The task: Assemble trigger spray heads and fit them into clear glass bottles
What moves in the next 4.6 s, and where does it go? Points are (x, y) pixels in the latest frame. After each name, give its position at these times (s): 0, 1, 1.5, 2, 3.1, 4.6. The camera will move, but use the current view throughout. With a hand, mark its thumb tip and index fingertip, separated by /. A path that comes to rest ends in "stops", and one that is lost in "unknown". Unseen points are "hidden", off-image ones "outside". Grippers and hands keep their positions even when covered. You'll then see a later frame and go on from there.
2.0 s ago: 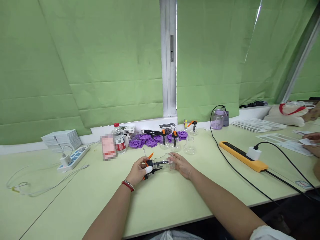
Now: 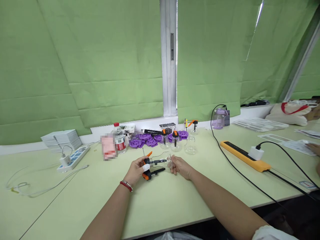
right hand: (172, 155)/(168, 163) (171, 155)/(166, 154) (172, 154)/(167, 155) (172, 154)/(167, 157) (171, 158)/(167, 153) (170, 162)/(167, 152)

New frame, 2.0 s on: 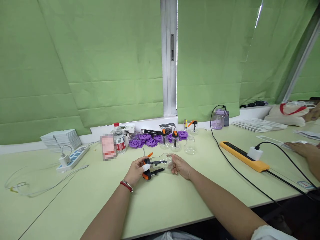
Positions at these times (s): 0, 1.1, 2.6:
right hand: (172, 154)/(166, 157) (171, 158)/(167, 153) (170, 162)/(167, 152)

